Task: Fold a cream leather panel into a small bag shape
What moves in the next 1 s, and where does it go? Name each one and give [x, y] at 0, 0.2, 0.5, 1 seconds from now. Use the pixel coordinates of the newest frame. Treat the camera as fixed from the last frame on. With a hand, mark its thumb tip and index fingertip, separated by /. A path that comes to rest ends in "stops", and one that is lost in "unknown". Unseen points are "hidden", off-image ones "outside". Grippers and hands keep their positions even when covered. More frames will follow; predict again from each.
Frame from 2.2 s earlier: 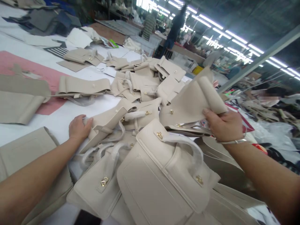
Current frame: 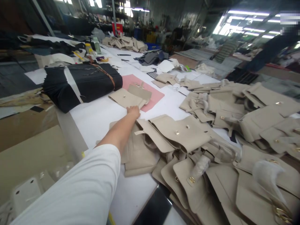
beige leather bag body with stud: [129, 98] [132, 101] [139, 110] outside

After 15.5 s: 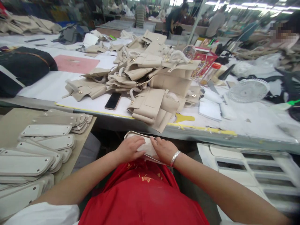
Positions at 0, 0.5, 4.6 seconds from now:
cream rounded base panel: [146, 146] [153, 147] [150, 146]
left hand: [145, 151]/[145, 143] [148, 165]/[159, 153] [132, 139]/[127, 145]
right hand: [153, 156]/[151, 137] [176, 160]/[172, 152] [190, 149]/[184, 155]

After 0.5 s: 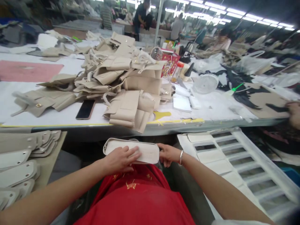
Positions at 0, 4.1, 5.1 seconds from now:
left hand: [131, 170]/[140, 155] [110, 148]/[106, 156] [106, 145]/[105, 151]
right hand: [156, 157]/[153, 150] [167, 143]/[164, 150] unknown

